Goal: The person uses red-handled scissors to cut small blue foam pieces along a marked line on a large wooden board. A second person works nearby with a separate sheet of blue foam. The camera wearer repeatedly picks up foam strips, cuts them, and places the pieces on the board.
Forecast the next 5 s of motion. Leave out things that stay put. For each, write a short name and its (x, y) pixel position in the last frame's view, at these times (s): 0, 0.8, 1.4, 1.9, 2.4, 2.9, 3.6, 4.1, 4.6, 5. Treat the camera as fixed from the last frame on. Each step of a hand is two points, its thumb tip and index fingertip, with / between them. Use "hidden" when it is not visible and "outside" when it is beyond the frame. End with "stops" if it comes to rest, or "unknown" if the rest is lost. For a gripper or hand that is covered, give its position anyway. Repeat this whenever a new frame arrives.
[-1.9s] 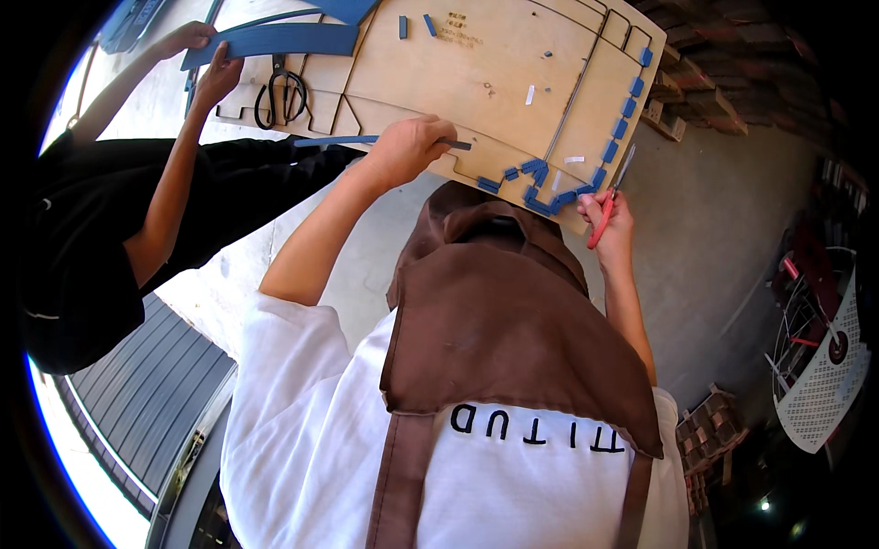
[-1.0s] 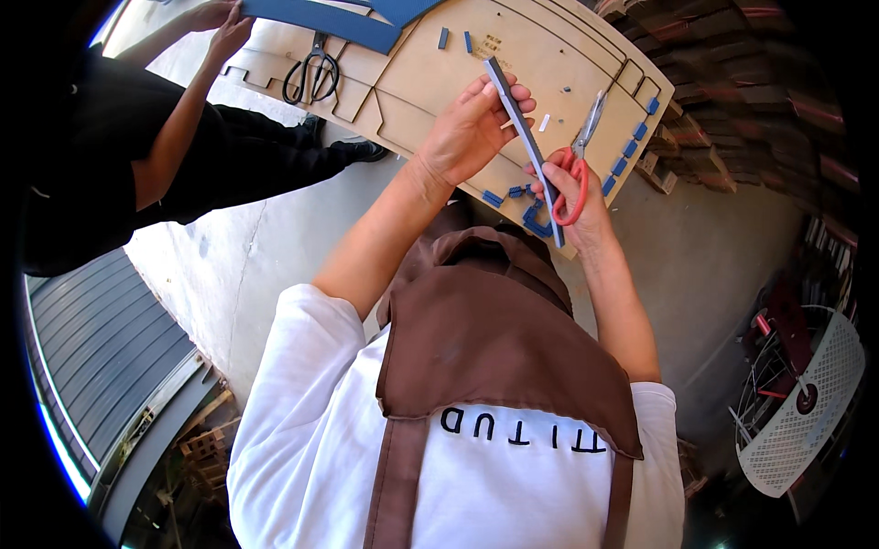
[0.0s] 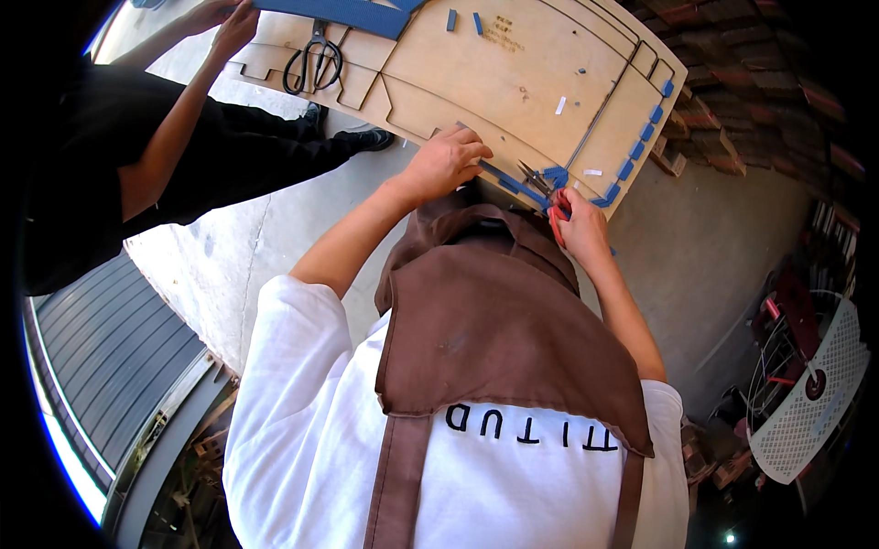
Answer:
red-handled scissors: (551, 198) (556, 193) (599, 131) (557, 162) (536, 138) (528, 138) (555, 120) (562, 138) (595, 176) (617, 279)
long blue foam strip: (530, 192) (537, 193) (544, 129) (592, 59) (572, 71) (559, 85) (570, 82) stops
small blue foam piece: hidden hidden hidden hidden hidden hidden (524, 121) (526, 139) (547, 178) (527, 173)
left hand: (478, 169)/(486, 156) (491, 176)/(494, 165) (473, 126)/(474, 121) (526, 97)/(520, 89) (508, 100)/(505, 92) (509, 103)/(502, 97) (519, 104)/(517, 99) (522, 123)/(519, 120) (539, 166)/(543, 160) (492, 158)/(496, 153)
right hand: (554, 211)/(560, 199) (556, 205)/(561, 193) (582, 143)/(609, 141) (540, 159)/(550, 179) (514, 132)/(526, 156) (513, 128)/(520, 156) (524, 122)/(544, 117) (533, 141)/(550, 137) (577, 179)/(591, 177) (602, 276)/(611, 281)

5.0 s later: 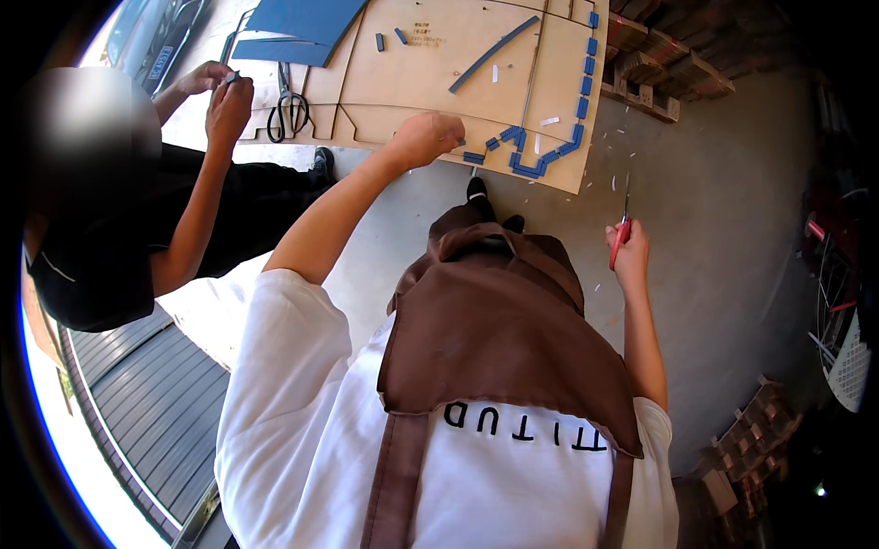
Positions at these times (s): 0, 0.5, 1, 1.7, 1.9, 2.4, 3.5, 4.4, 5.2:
red-handled scissors: (624, 224) (605, 236) (600, 234) (611, 225) (605, 218) (594, 189) (603, 206) (596, 219) (519, 205)
long blue foam strip: (492, 52) (492, 52) (492, 52) (492, 52) (492, 52) (492, 52) (407, 101) (384, 154) (385, 156)
small blue foam piece: (474, 138) (460, 144) (449, 149) stops
left hand: (453, 142)/(457, 137) (449, 149)/(452, 146) (443, 143)/(448, 140) (467, 78)/(465, 76) (442, 143)/(445, 134) (442, 154)/(443, 147) (454, 91)/(452, 84) (437, 160)/(438, 152) (438, 158)/(438, 148)
right hand: (607, 226)/(619, 228) (592, 240)/(602, 241) (587, 235)/(597, 237) (589, 224)/(598, 228) (584, 217)/(593, 222) (576, 191)/(584, 197) (583, 204)/(591, 211) (577, 218)/(583, 223) (512, 203)/(522, 187)

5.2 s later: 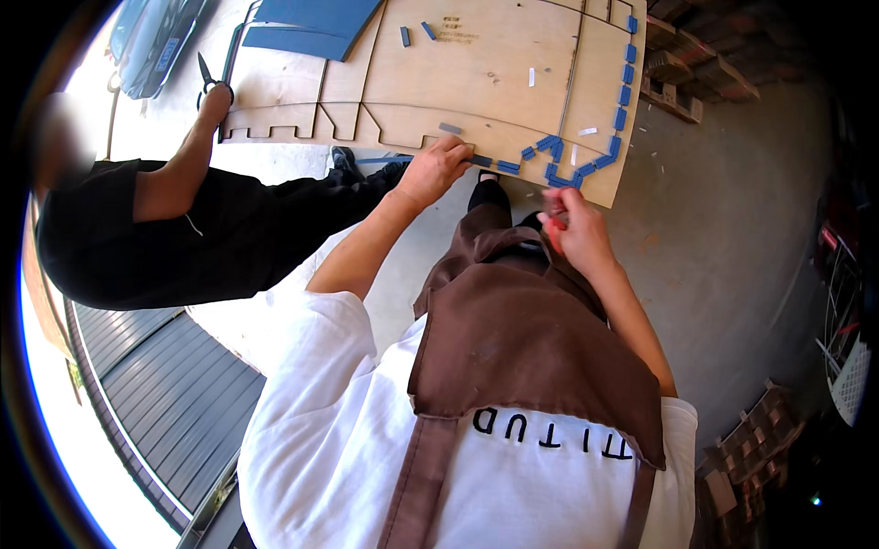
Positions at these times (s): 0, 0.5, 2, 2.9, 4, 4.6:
red-handled scissors: (554, 220) (480, 199) (526, 105) (538, 87) (534, 91) (663, 90)
long blue foam strip: (411, 159) (416, 159) (445, 75) (459, 93) stops
small blue foam piece: hidden hidden (520, 55) (524, 14) (522, 102) (480, 181)
left hand: (469, 165)/(469, 154) (468, 167)/(470, 156) (509, 67)/(506, 65) (525, 22)/(528, 20) (511, 104)/(506, 103) (473, 174)/(467, 176)
right hand: (546, 217)/(557, 201) (493, 210)/(490, 185) (506, 94)/(528, 125) (519, 89)/(551, 104) (534, 103)/(533, 87) (646, 98)/(654, 96)

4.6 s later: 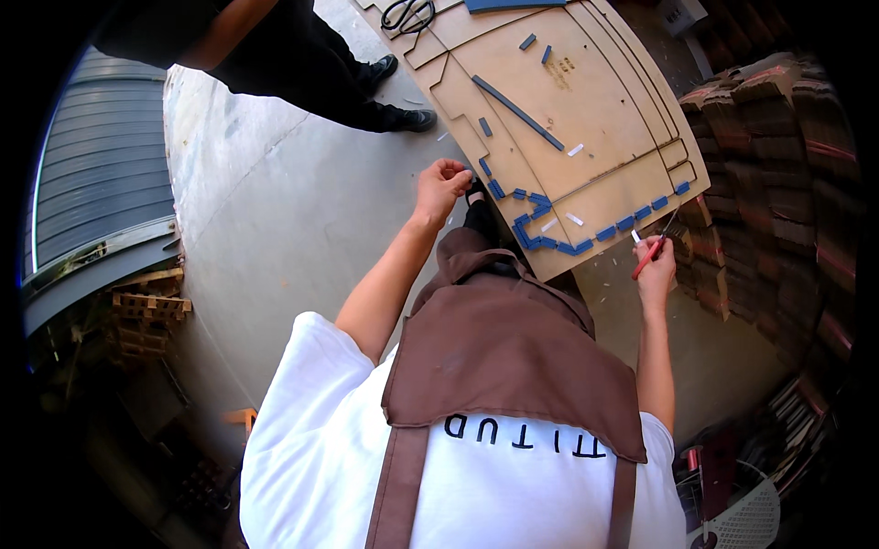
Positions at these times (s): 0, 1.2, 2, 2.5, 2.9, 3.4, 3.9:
red-handled scissors: (657, 244) (641, 251) hidden hidden (665, 286) (595, 258) (554, 240)
small blue foam piece: (485, 126) (485, 126) (485, 126) (485, 126) (485, 126) (490, 130) (506, 113)
left hand: (469, 171)/(463, 169) (478, 165)/(473, 165) (474, 169)/(471, 165) (471, 172)/(482, 159) (475, 132)/(480, 124) (483, 137)/(493, 131) (497, 122)/(502, 121)
right hand: (639, 238)/(646, 242) (625, 245)/(629, 248) unknown

